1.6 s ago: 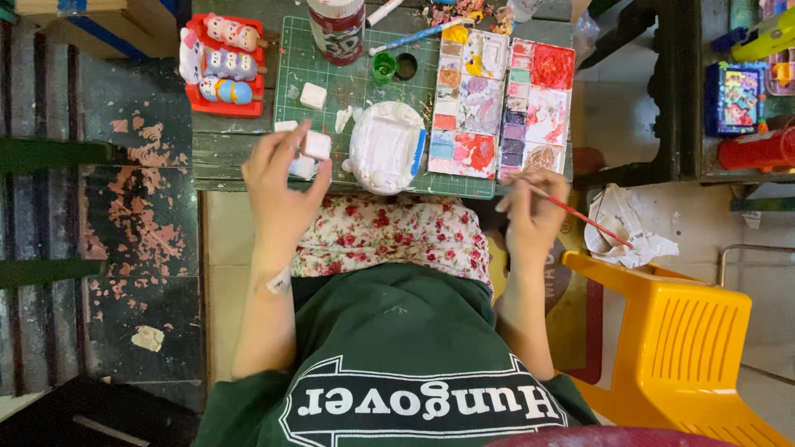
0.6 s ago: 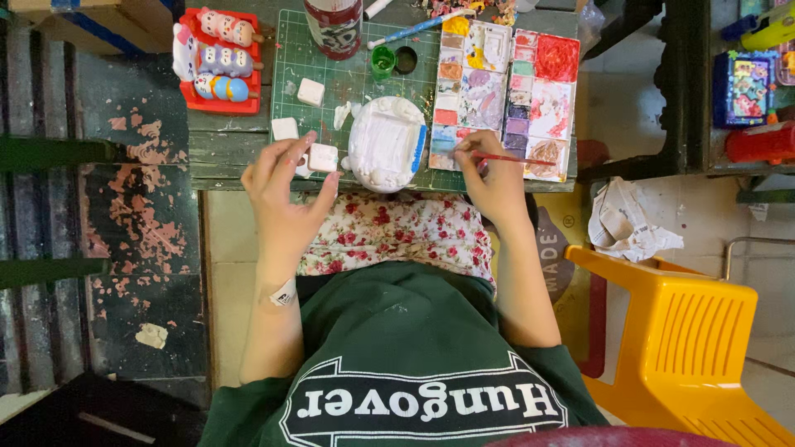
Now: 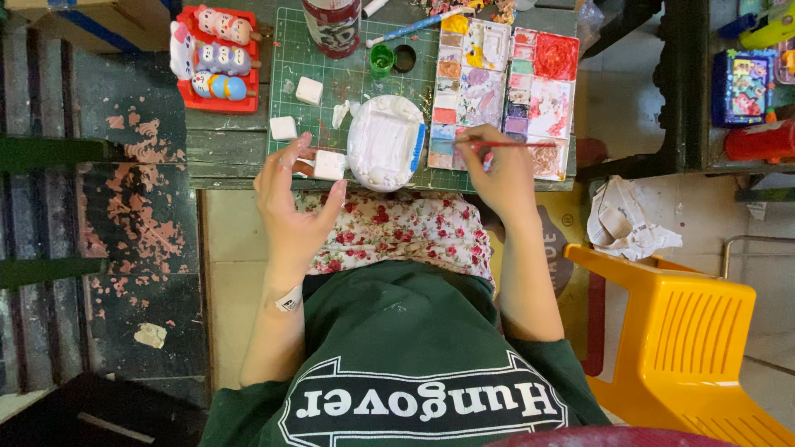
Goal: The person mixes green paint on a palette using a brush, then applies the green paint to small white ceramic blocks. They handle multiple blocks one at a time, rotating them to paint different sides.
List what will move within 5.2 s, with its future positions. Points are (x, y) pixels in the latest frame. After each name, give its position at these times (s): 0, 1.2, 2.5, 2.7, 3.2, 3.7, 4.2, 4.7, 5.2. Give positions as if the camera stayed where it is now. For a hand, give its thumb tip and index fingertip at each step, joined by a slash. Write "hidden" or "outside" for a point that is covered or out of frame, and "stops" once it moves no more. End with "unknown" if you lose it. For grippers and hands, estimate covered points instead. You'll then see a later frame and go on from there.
red-handled paintbrush: (499, 144) hidden (523, 143) (525, 141) (510, 145) (509, 147) (519, 141) (516, 181) (509, 210)
small white ceramic block: (329, 165) (249, 188) (303, 183) (303, 183) (307, 180) (306, 180) (309, 182) (305, 185) (369, 217)
left hand: (342, 183)/(306, 137) (270, 203)/(220, 170) (318, 197)/(282, 164) (319, 196)/(283, 163) (323, 195)/(287, 162) (323, 194)/(285, 161) (325, 196)/(290, 163) (321, 199)/(285, 166) (379, 230)/(353, 198)
right hand: (463, 148)/(465, 142) outside (490, 137)/(495, 141) (492, 138)/(498, 140) (479, 141)/(483, 139) (480, 145)/(481, 140) (487, 139)/(492, 143) (484, 171)/(482, 162) (483, 209)/(490, 205)

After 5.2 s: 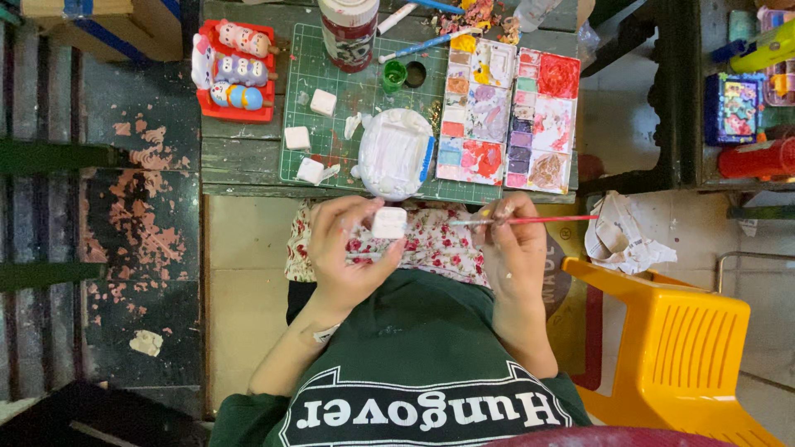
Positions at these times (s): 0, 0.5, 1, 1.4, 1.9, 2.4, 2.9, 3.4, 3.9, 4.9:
red-handled paintbrush: (522, 220) (517, 260) (520, 274) stops
small white ceramic block: (389, 223) (393, 241) (398, 242) stops
left hand: (397, 236)/(376, 204) (403, 253)/(377, 226) (407, 253)/(384, 229) stops
right hand: (497, 218)/(503, 214) (475, 249)/(481, 243) (471, 257)/(479, 249) (471, 252)/(479, 246) (473, 254)/(482, 246) (471, 263)/(479, 250) (471, 261)/(480, 251) (468, 261)/(477, 251) (475, 263)/(484, 252) (474, 255)/(483, 247)

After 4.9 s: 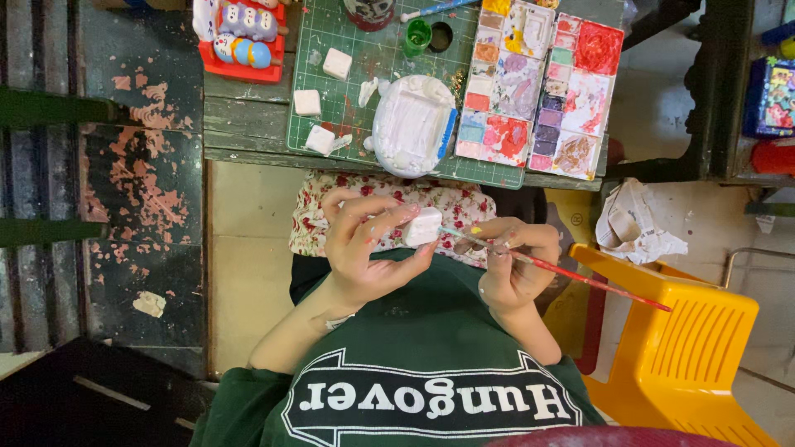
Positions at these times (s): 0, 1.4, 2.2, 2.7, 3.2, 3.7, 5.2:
red-handled paintbrush: (555, 269) (557, 271) (554, 276) (555, 273) (563, 269) (515, 246) (526, 229)
small white ceramic block: (422, 226) (422, 228) (421, 227) (423, 227) (423, 225) (427, 211) (457, 204)
left hand: (428, 240)/(408, 212) (429, 241)/(408, 213) (429, 240)/(408, 209) (430, 241)/(410, 211) (430, 241)/(409, 206) (430, 230)/(393, 174) (389, 217)/(394, 218)
right hand: (500, 245)/(510, 236) (503, 257)/(513, 241) (495, 257)/(508, 244) (499, 259)/(511, 243) (515, 252)/(524, 237) (474, 217)/(481, 204) (486, 205)/(493, 189)

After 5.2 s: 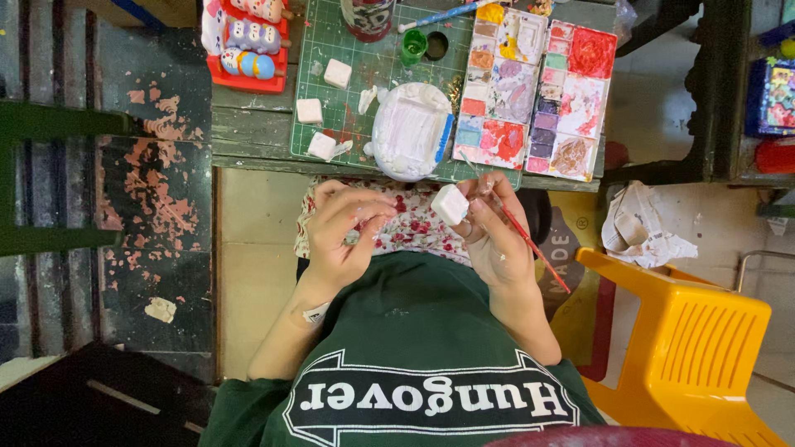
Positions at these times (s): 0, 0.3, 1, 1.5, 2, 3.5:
red-handled paintbrush: (517, 226) (517, 227) (515, 227) (516, 234) (518, 241) (503, 238)
left hand: (383, 216)/(388, 217) (378, 217)/(380, 231) (439, 220)/(416, 223) (439, 216)/(416, 211) (426, 219)/(417, 211) (429, 219)/(398, 212)
right hand: (477, 204)/(484, 188) (478, 202)/(485, 190) (476, 201)/(486, 189) (474, 203)/(493, 193) (473, 207)/(495, 195) (460, 210)/(475, 191)

